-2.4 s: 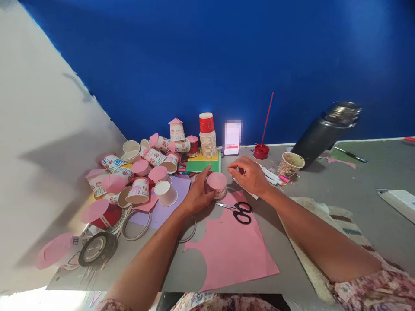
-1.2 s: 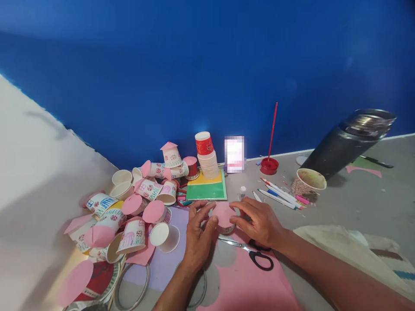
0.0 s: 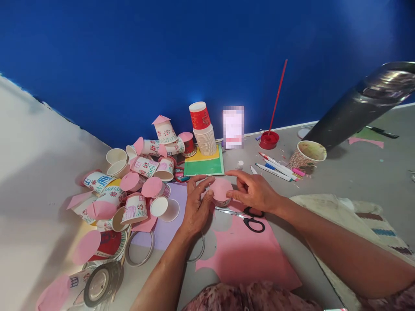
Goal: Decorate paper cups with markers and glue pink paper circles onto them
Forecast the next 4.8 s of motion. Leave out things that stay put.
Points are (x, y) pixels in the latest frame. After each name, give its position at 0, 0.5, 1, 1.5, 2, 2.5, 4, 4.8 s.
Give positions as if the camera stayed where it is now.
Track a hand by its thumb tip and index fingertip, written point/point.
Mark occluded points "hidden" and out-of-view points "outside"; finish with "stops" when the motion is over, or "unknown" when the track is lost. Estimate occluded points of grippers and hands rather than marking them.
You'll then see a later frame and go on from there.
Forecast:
left hand: (213, 190)/(215, 179) (218, 195)/(217, 177) (214, 192)/(215, 177) (216, 194)/(210, 172) (226, 199)/(204, 168) (214, 188)/(213, 179) (223, 196)/(206, 173) (218, 198)/(208, 176)
right hand: (226, 191)/(223, 176) (225, 193)/(224, 175) (226, 190)/(226, 181) (226, 191)/(226, 179) (235, 177)/(231, 175) (225, 188)/(223, 179) (224, 191)/(220, 178) (228, 187)/(225, 178)

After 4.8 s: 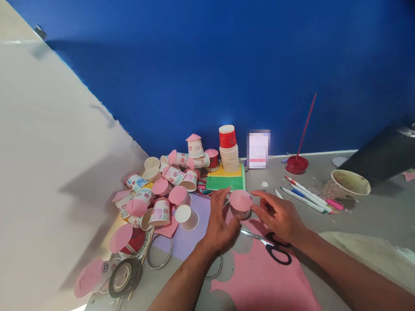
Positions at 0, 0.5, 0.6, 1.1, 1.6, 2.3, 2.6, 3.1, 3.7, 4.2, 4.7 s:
decorated paper cup with pink roof: (241, 204) (241, 201) (241, 201) (241, 201) (242, 203) (239, 202) (230, 197) (227, 197) (238, 191) (214, 188) (150, 149)
left hand: (239, 214)/(231, 189) (237, 201)/(236, 191) (237, 201)/(237, 191) (234, 200)/(233, 186) (237, 202)/(238, 187) (245, 214)/(227, 184) (237, 203)/(217, 178) (229, 192)/(218, 180) (244, 200)/(231, 182) (221, 195)/(209, 176) (159, 152)/(150, 149)
right hand: (252, 203)/(248, 194) (249, 201)/(242, 190) (249, 200)/(243, 189) (248, 199)/(241, 187) (243, 202)/(238, 188) (258, 192)/(251, 184) (268, 190)/(257, 189) (246, 211)/(245, 217) (252, 203)/(259, 214) (250, 206)/(243, 215) (245, 210)/(242, 219)

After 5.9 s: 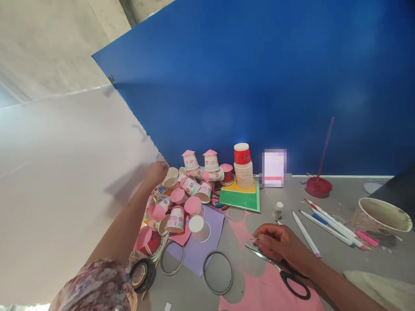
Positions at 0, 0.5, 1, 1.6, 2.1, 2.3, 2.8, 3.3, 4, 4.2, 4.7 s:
plain white paper cup: (172, 175) (172, 175) (170, 175) (168, 175) (198, 201) (236, 251) (163, 178) (168, 178) (174, 177) stops
right hand: (256, 233)/(255, 242) (252, 236)/(255, 246) (252, 242)/(254, 250) (254, 244)/(255, 250) (254, 251)/(246, 227) (255, 279)/(240, 226) (255, 251)/(250, 250) (254, 245)/(248, 246) (243, 171)/(250, 159) (240, 171)/(245, 161) (239, 171)/(243, 162)

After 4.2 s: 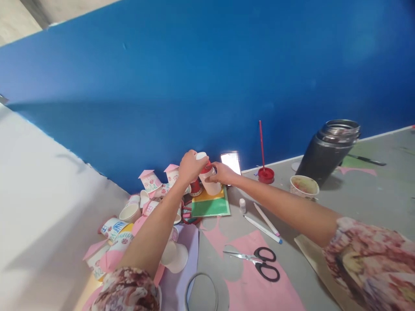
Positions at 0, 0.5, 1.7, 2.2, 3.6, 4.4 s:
red paper cup: (204, 162) (202, 163) (242, 225) (214, 233) (208, 236) (245, 242)
black-handled scissors: (256, 260) (256, 260) (256, 260) (260, 263) (249, 243) hidden
left hand: (206, 157)/(200, 158) (205, 156)/(198, 159) (236, 244)/(212, 213) (213, 233)/(212, 221) (196, 226)/(214, 227) (229, 242)/(233, 227)
right hand: (205, 182)/(208, 170) (204, 182)/(206, 173) (248, 211)/(266, 226) (258, 257)/(263, 255) (257, 249)/(258, 250) (259, 232)/(252, 235)

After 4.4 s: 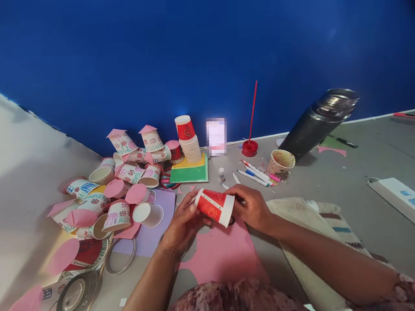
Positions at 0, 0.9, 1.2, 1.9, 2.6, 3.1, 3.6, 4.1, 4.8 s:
red paper cup: (215, 206) (197, 205) (195, 204) (193, 200) (203, 206) stops
white marker with blue end: (226, 187) (226, 187) (226, 187) (231, 213) (230, 209) (211, 217) (203, 233) (200, 236) (198, 243)
left hand: (198, 207)/(205, 194) (188, 197)/(196, 189) (187, 195)/(196, 189) (183, 192)/(196, 190) (193, 197)/(206, 198) (189, 196)/(205, 195) (190, 196)/(205, 196) (192, 197)/(204, 197) (192, 197)/(202, 199)
right hand: (230, 198)/(223, 201) (245, 189)/(243, 182) (243, 187)/(243, 182) (233, 210)/(222, 207) (232, 202)/(230, 201) (222, 200)/(220, 203) (220, 213)/(217, 214) (218, 215)/(215, 216) (217, 221)/(214, 221)

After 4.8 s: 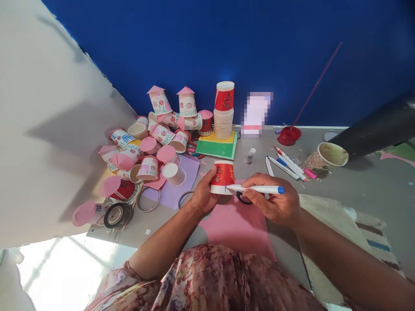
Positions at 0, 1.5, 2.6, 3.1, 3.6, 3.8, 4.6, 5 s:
white marker with blue end: (256, 189) (257, 193) (257, 195) (256, 200) (258, 203) (257, 201) (265, 200) (266, 203)
right hand: (244, 190)/(240, 190) (245, 193)/(241, 193) (246, 193)/(241, 192) (244, 199)/(240, 197) (245, 199)/(242, 199) (244, 198)/(242, 196) (249, 196)/(245, 195) (254, 197)/(249, 202)

